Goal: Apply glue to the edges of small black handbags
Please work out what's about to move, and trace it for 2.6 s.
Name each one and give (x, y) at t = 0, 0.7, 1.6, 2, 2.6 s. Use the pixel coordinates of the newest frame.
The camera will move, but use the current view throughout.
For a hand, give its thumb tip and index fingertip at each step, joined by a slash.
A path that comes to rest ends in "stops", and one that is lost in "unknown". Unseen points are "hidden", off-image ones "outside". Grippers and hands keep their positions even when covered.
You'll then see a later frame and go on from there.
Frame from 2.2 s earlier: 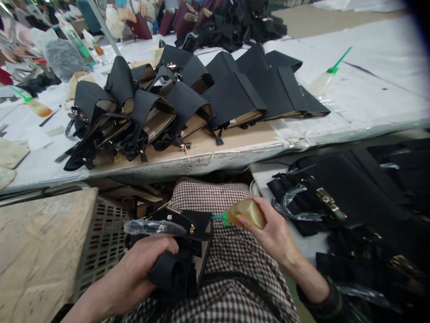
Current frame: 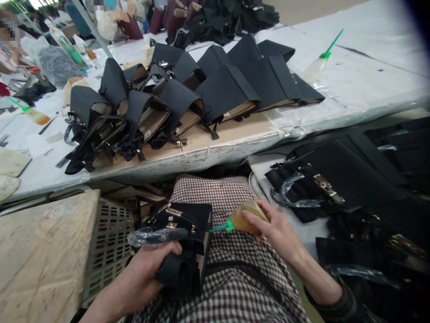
amber glue bottle with green nozzle: (247, 218) (251, 249) (262, 234) (252, 236) (267, 224)
left hand: (167, 268)/(179, 266) (172, 265)/(180, 268) (175, 259)/(180, 263) (178, 260)/(178, 263) (172, 259)/(175, 265)
right hand: (244, 210)/(247, 209) (247, 239)/(243, 237) (258, 225)/(251, 224) (249, 228)/(247, 224) (267, 217)/(264, 212)

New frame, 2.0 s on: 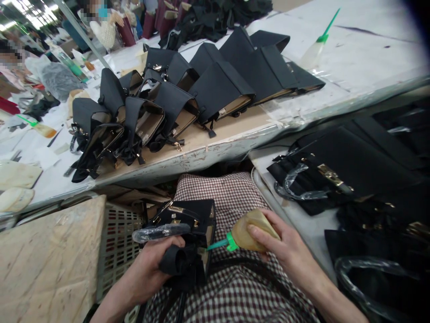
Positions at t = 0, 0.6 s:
amber glue bottle with green nozzle: (253, 231) (268, 219)
right hand: (249, 224)/(248, 220) (267, 211)/(265, 207)

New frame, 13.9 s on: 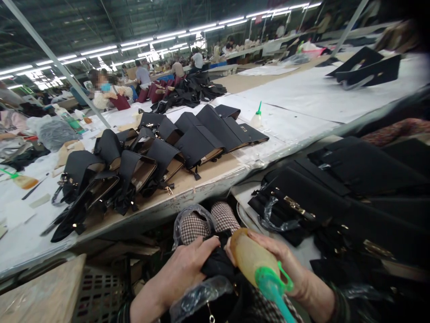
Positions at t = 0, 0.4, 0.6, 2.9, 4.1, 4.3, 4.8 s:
small black handbag with gold clasp: (212, 283) (212, 281) (215, 280) (167, 303) (171, 298) (171, 295) (176, 294)
amber glue bottle with green nozzle: (270, 253) (278, 252) (265, 259) (242, 263) (257, 258) (247, 256) (260, 253)
left hand: (212, 272)/(221, 247) (201, 267)/(200, 254) (204, 267)/(203, 253) (168, 244)/(171, 243) stops

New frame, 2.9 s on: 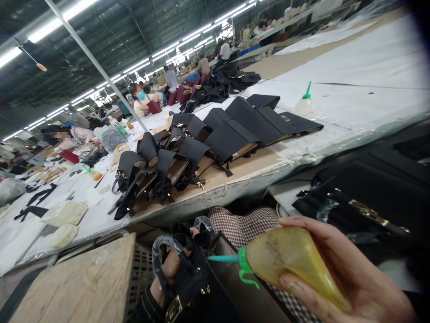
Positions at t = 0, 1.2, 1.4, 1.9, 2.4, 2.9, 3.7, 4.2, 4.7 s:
small black handbag with gold clasp: (205, 287) (209, 283) (208, 280) (213, 281) (218, 283) (220, 283) (223, 285) (223, 287) (224, 289)
amber glue bottle with green nozzle: (290, 262) (309, 262) (296, 258) (314, 257) (308, 252) (298, 243) (297, 246) (307, 253) (302, 255)
right hand: (280, 269)/(287, 226) (305, 266)/(316, 234) (290, 265)/(303, 234) (305, 267)/(314, 228) (301, 253)/(305, 232) (292, 242)/(296, 223) (291, 248)/(296, 227) (298, 254)/(302, 232) (291, 255)/(294, 234)

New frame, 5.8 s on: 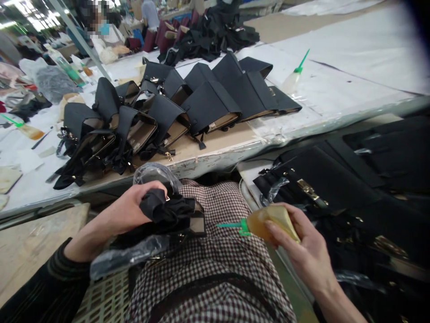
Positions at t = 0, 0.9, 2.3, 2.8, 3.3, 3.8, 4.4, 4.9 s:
small black handbag with gold clasp: (165, 229) (159, 245) (157, 241) (159, 249) (163, 262) (160, 264) (161, 274) (163, 274)
amber glue bottle with green nozzle: (271, 224) (244, 218) (242, 231) (237, 226) (230, 226) (234, 228) (231, 232) (236, 230)
left hand: (167, 214)/(163, 206) (168, 205)/(161, 202) (168, 208)/(163, 202) (162, 232)/(160, 230) (160, 253)/(161, 251) (159, 250)/(157, 251) (151, 273)/(155, 268) (153, 274)/(160, 272)
right hand: (266, 221)/(270, 208) (241, 218)/(249, 200) (237, 227)/(241, 215) (231, 227)/(238, 210) (224, 225)/(228, 211) (228, 225)/(233, 213) (225, 230)/(230, 218) (229, 221)/(233, 220)

